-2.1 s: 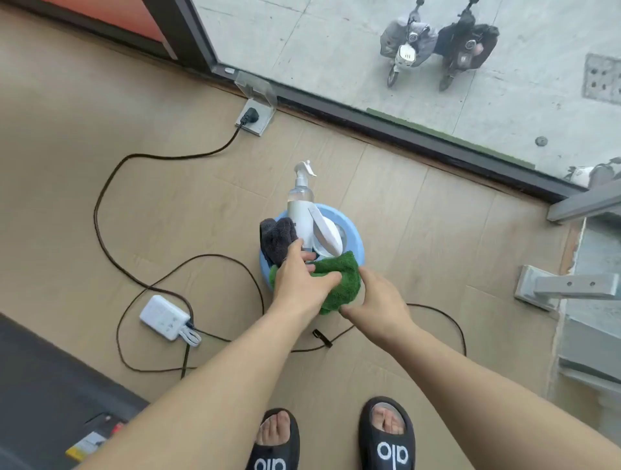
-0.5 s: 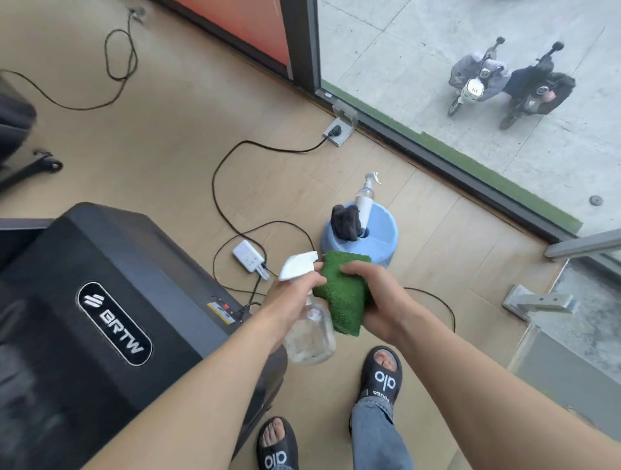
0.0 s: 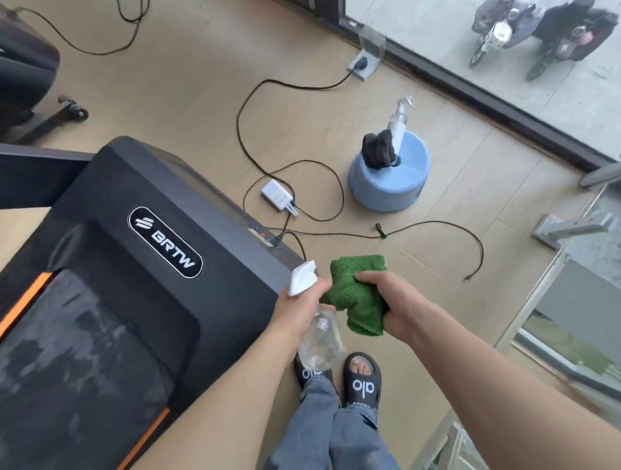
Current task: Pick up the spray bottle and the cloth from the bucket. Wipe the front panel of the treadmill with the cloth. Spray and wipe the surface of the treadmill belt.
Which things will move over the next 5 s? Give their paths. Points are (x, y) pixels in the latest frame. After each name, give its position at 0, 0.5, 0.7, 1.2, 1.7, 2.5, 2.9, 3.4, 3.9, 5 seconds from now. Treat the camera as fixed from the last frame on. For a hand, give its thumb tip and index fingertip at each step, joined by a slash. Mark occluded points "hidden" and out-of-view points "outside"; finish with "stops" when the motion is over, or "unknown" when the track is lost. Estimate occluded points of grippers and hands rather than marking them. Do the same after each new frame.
clear spray bottle with white trigger: (317, 325) (285, 389) (256, 416) outside outside outside (129, 458) (125, 459) (115, 459) (108, 445)
green cloth: (357, 293) (314, 358) (295, 375) (288, 410) outside (178, 441) (160, 407) (157, 406) (152, 393) (137, 399)
left hand: (332, 281)/(327, 284) (297, 344)/(295, 343) (270, 370)/(266, 373) (263, 456)/(253, 458) outside outside/(129, 461) (134, 435)/(141, 440) (130, 440)/(135, 449) (116, 442)/(125, 448) (99, 435)/(99, 431)
right hand: (352, 277)/(350, 279) (302, 340)/(291, 340) (291, 361)/(280, 362) (290, 403)/(283, 395) (248, 460)/(243, 463) (180, 445)/(183, 433) (157, 415)/(160, 411) (151, 416)/(156, 413) (142, 411)/(148, 392) (135, 408)/(138, 396)

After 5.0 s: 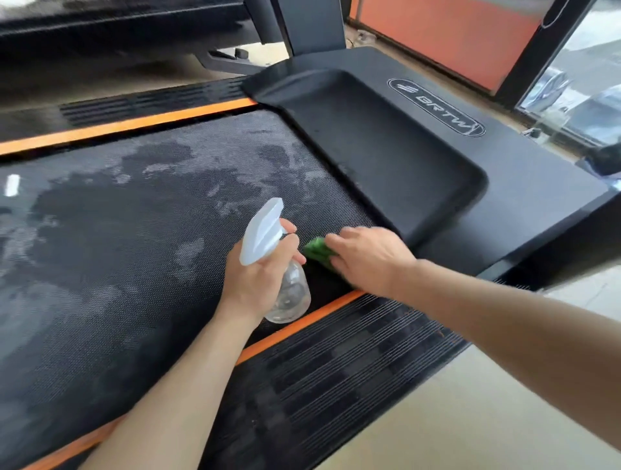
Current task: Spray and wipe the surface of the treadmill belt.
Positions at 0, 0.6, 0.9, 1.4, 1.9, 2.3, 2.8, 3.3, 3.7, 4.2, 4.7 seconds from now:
clear spray bottle with white trigger: (284, 273) (289, 270) (297, 278) (280, 289) (257, 297) (253, 300) (244, 310) (219, 282) (206, 279) (209, 275) (227, 255)
green cloth: (320, 251) (356, 218) (338, 240) (362, 226) (354, 230) (355, 230) (354, 230) (340, 221) (304, 227) (321, 204) (282, 220)
left hand: (292, 240)/(293, 235) (294, 236)/(297, 238) (305, 229)/(306, 242) (304, 238)/(295, 255) (276, 245)/(275, 274) (276, 248)/(274, 275) (280, 256)/(273, 286) (247, 240)/(236, 250) (214, 238)/(222, 266) (218, 234)/(224, 256) (240, 230)/(235, 249)
right hand: (331, 251)/(333, 241) (359, 219)/(366, 217) (345, 241)/(350, 236) (363, 222)/(370, 221) (356, 229)/(368, 242) (356, 227)/(369, 244) (355, 227)/(368, 242) (337, 218)/(348, 225) (302, 225)/(318, 225) (318, 201)/(331, 205) (280, 220)/(295, 222)

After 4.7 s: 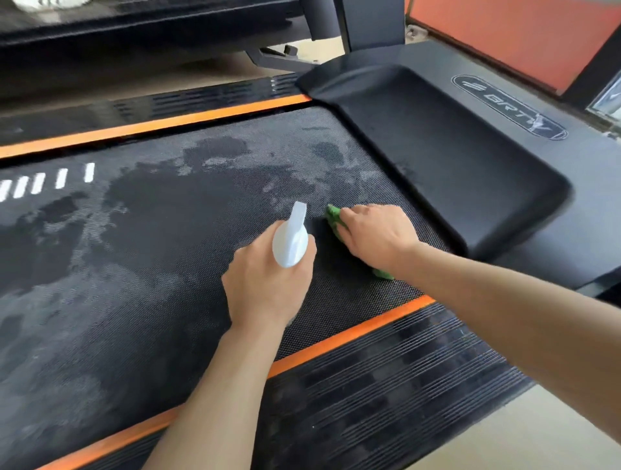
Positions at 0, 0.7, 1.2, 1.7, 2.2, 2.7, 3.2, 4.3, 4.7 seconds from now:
clear spray bottle with white trigger: (289, 254) (292, 249) (288, 250) (298, 251) (286, 261) (271, 290) (248, 324) (232, 333) (202, 319)
green cloth: (337, 221) (354, 197) (354, 196) (400, 227) (406, 231) (404, 249) (355, 280) (370, 229) (274, 290)
left hand: (304, 229)/(296, 248) (306, 226)/(295, 248) (301, 227)/(296, 247) (308, 230)/(300, 247) (299, 233)/(295, 251) (290, 248)/(290, 270) (288, 272)/(281, 290) (275, 285)/(263, 296) (225, 265)/(222, 278)
right hand: (336, 221)/(350, 223) (353, 190)/(362, 201) (355, 206)/(364, 202) (397, 232)/(411, 242) (407, 231)/(422, 244) (394, 246)/(421, 259) (357, 275)/(381, 283) (371, 223)/(384, 242) (286, 294)/(312, 294)

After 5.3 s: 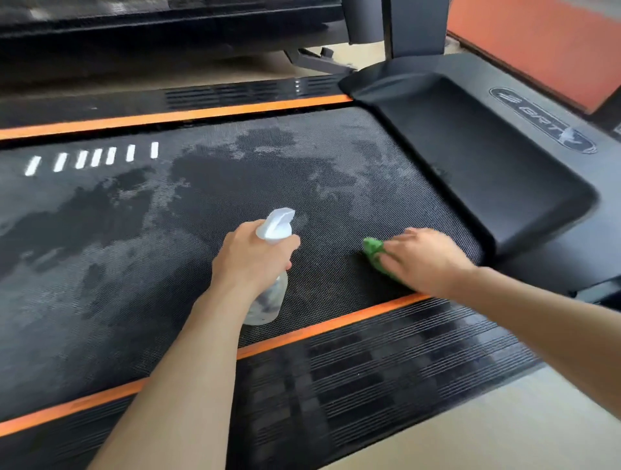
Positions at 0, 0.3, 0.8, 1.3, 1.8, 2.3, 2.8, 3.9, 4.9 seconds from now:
clear spray bottle with white trigger: (269, 276) (272, 276) (278, 276) (281, 276) (279, 274) (294, 273) (299, 269) (292, 266) (304, 254)
green cloth: (375, 252) (329, 279) (401, 248) (422, 235) (435, 234) (423, 225) (389, 227) (395, 224) (397, 221)
left hand: (290, 234)/(285, 247) (293, 237)/(289, 252) (300, 241)/(294, 254) (304, 241)/(296, 254) (304, 240)/(297, 253) (320, 239)/(312, 255) (325, 233)/(318, 247) (324, 228)/(317, 244) (334, 222)/(319, 223)
right hand: (376, 250)/(394, 259) (333, 272)/(355, 282) (399, 247)/(417, 261) (426, 226)/(438, 245) (430, 223)/(449, 244) (420, 215)/(436, 233) (390, 220)/(408, 236) (395, 216)/(409, 231) (398, 214)/(415, 234)

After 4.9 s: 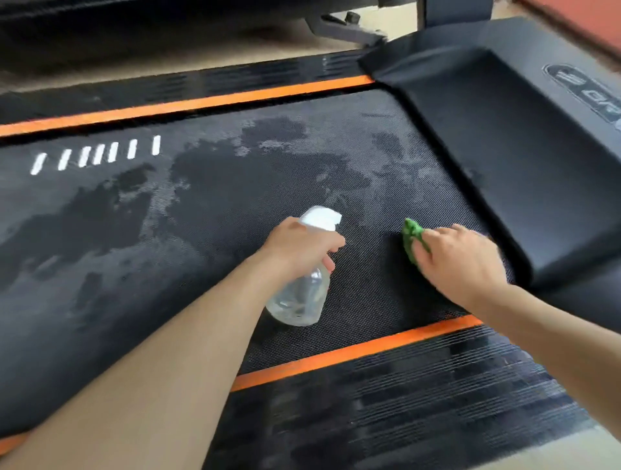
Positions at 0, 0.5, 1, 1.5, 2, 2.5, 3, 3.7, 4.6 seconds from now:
clear spray bottle with white trigger: (304, 274) (320, 264) (296, 262) (290, 261) (289, 260) (285, 259) (283, 258) (280, 259) (254, 255)
green cloth: (412, 237) (374, 280) (410, 185) (408, 170) (394, 172) (355, 197) (340, 228) (355, 166) (302, 241)
left hand: (338, 242)/(322, 239) (360, 229)/(349, 241) (324, 223)/(322, 238) (311, 221)/(314, 236) (309, 220)/(313, 233) (306, 220)/(307, 233) (303, 220)/(303, 227) (300, 219)/(301, 230) (274, 215)/(278, 232)
right hand: (414, 231)/(432, 253) (374, 285)/(391, 307) (410, 179)/(411, 197) (409, 170)/(420, 186) (392, 168)/(409, 186) (358, 194)/(382, 209) (346, 226)/(367, 239) (355, 161)/(367, 180) (301, 248)/(324, 258)

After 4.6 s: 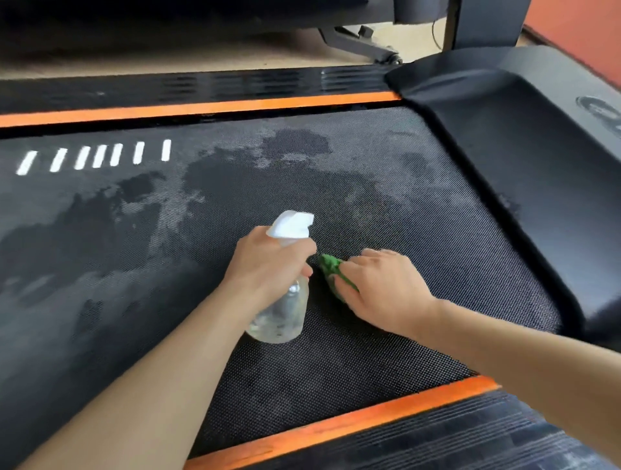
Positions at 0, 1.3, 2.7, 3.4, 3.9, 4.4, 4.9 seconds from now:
clear spray bottle with white trigger: (283, 288) (246, 349) (194, 365) (182, 386) (180, 414) (171, 467) (183, 460)
green cloth: (334, 271) (424, 245) (289, 330) (298, 365) (309, 385) (302, 379) (384, 317)
left hand: (308, 243)/(311, 261) (288, 304)/(280, 319) (229, 305)/(231, 332) (221, 320)/(220, 334) (242, 339)/(236, 347) (246, 396)/(230, 399) (260, 397)/(241, 424)
right hand: (334, 279)/(358, 291) (420, 237)/(432, 259) (295, 338)/(322, 341) (304, 368)/(331, 365) (314, 388)/(338, 384) (300, 380)/(328, 388) (384, 312)/(403, 327)

